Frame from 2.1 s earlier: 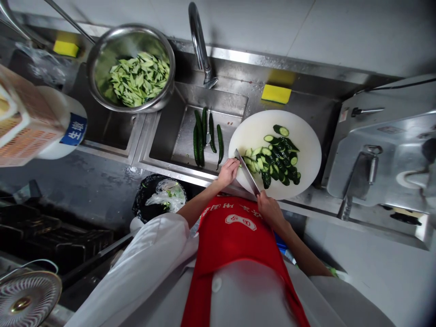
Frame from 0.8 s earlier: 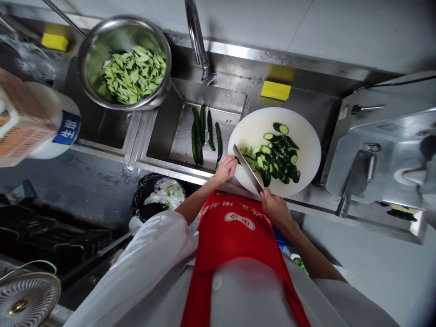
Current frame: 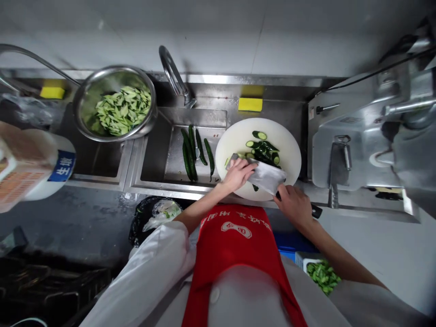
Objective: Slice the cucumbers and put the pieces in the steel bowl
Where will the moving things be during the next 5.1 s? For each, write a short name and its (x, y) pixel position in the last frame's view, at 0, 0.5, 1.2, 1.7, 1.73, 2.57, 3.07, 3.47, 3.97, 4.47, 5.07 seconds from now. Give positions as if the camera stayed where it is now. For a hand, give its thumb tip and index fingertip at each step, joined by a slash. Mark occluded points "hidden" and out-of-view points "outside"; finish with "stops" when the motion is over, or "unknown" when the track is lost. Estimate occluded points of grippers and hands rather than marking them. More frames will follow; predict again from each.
steel cleaver: (268, 179) (303, 194) (274, 213) (273, 213) (273, 211) (290, 236) (297, 230) (302, 224) (313, 223) (230, 177) (243, 177)
dark cucumber chunk: (255, 186) (255, 186) (271, 191) (275, 194) (276, 193) (278, 195) (279, 198) (280, 195) (280, 195) hidden hidden
cucumber chunk: hidden hidden hidden hidden hidden hidden hidden hidden (257, 149) (194, 174) (231, 175)
left hand: (250, 170)/(252, 164) (243, 166)/(240, 162) (270, 191)/(265, 194) (270, 190)/(266, 194) (270, 190)/(266, 194) (268, 199)/(272, 192) (258, 182)/(263, 180) (247, 178)/(260, 181) (260, 157)/(254, 152) (199, 170)/(192, 170) (221, 175)/(222, 177)
right hand: (276, 195)/(280, 193) (315, 222)/(315, 218) (274, 228)/(271, 236) (272, 227)/(270, 236) (272, 228)/(270, 236) (289, 251)/(285, 261) (294, 245)/(291, 254) (299, 239)/(298, 247) (305, 240)/(303, 250) (243, 190)/(243, 191) (255, 198)/(255, 197)

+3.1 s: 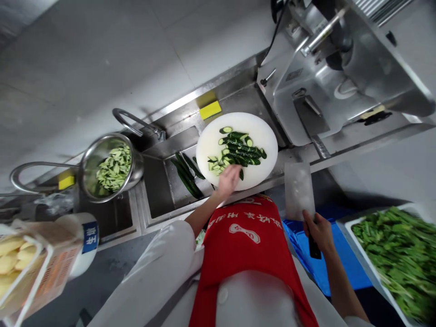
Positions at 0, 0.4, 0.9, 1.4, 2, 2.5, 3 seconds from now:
steel cleaver: (300, 196) (299, 187) (304, 182) (215, 178) (226, 172) (227, 171) (230, 173)
dark cucumber chunk: (241, 174) (233, 171) (233, 171) hidden hidden hidden hidden
cucumber chunk: hidden hidden (218, 143) (181, 190) (213, 176) (213, 180) (212, 181)
left hand: (237, 170)/(241, 166) (230, 171)/(243, 168) (224, 148)/(220, 147) (184, 185)/(180, 188) (205, 180)/(208, 182) (211, 180)/(214, 180) (211, 183)/(214, 182)
right hand: (302, 212)/(306, 223) (301, 203)/(307, 212) (304, 201)/(310, 212) (229, 183)/(233, 184) (243, 185)/(246, 185) (243, 182)/(247, 182) (247, 182)/(252, 181)

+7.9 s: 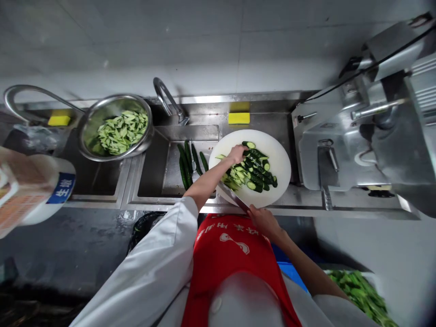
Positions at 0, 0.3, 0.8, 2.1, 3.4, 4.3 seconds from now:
steel cleaver: (236, 199) (232, 192) (235, 188) (227, 186) (229, 188) (233, 194)
cucumber chunk: (245, 152) (210, 145) (222, 188) (223, 189) (225, 190) hidden
left hand: (247, 152)/(248, 149) (214, 147)/(212, 142) (222, 187)/(222, 185) (221, 189)/(225, 190) (223, 192)/(228, 189) (247, 171)/(247, 157)
right hand: (250, 212)/(251, 213) (248, 211)/(248, 211) (248, 206)/(250, 208) (240, 208)/(242, 206) (241, 206)/(244, 207) (249, 209)/(251, 208)

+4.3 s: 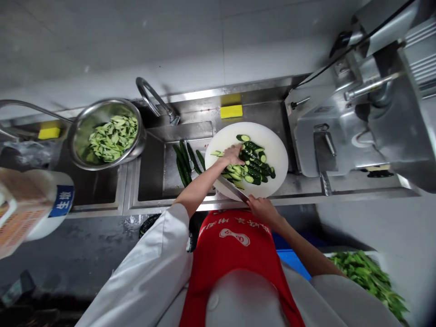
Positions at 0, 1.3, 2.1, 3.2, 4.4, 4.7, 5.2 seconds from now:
steel cleaver: (232, 190) (232, 180) (232, 181) (231, 181) (228, 181) stops
cucumber chunk: (243, 152) (197, 170) (226, 180) (227, 184) stops
left hand: (244, 166)/(243, 151) (203, 165)/(197, 167) (228, 184)/(230, 184) (225, 184)/(229, 182) (224, 186)/(227, 183) stops
right hand: (248, 203)/(251, 202) (246, 198)/(248, 198) (249, 201)/(246, 196) (245, 200)/(247, 198) (241, 199)/(244, 199) stops

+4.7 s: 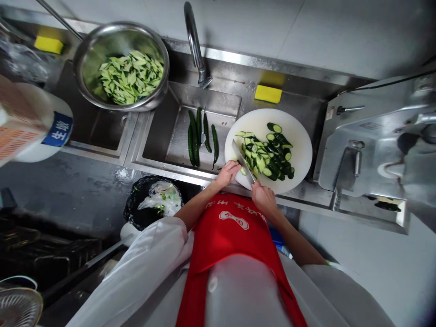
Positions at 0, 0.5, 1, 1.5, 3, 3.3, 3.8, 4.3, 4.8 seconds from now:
steel cleaver: (245, 164) (244, 165) (242, 166) (245, 180) (250, 174) (249, 171) (245, 167) stops
cucumber chunk: hidden hidden hidden (273, 143) (244, 168) stops
left hand: (240, 171)/(243, 169) (240, 171)/(244, 169) (239, 172)/(244, 171) (280, 140)/(273, 138) (243, 169)/(245, 169) (244, 169)/(245, 169) (242, 169)/(243, 170) stops
right hand: (255, 188)/(256, 186) (254, 188)/(256, 188) (253, 186)/(254, 187) (256, 195)/(256, 195) (260, 196)/(259, 192) (259, 194)/(257, 190) (255, 190)/(256, 187) stops

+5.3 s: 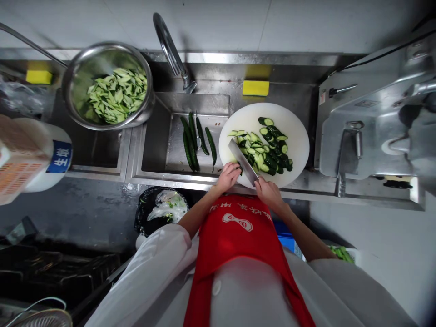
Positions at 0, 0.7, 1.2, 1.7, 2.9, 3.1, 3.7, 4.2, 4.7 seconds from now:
steel cleaver: (245, 164) (258, 161) (297, 167) (303, 174) (294, 173) stops
pile of thin cucumber slices: (252, 150) (253, 148) (253, 161) (250, 156) (249, 154) (249, 154) (250, 155) (248, 154) hidden
left hand: (240, 175)/(242, 173) (271, 185)/(279, 164) (258, 150)/(265, 133) (253, 133)/(253, 135) (253, 128)/(249, 133) (254, 134)/(252, 133) (251, 133)/(256, 130) (252, 131)/(251, 130) unknown
right hand: (256, 182)/(259, 183) (274, 178)/(278, 170) (310, 188)/(316, 186) (313, 199)/(319, 201) (302, 195)/(307, 197) stops

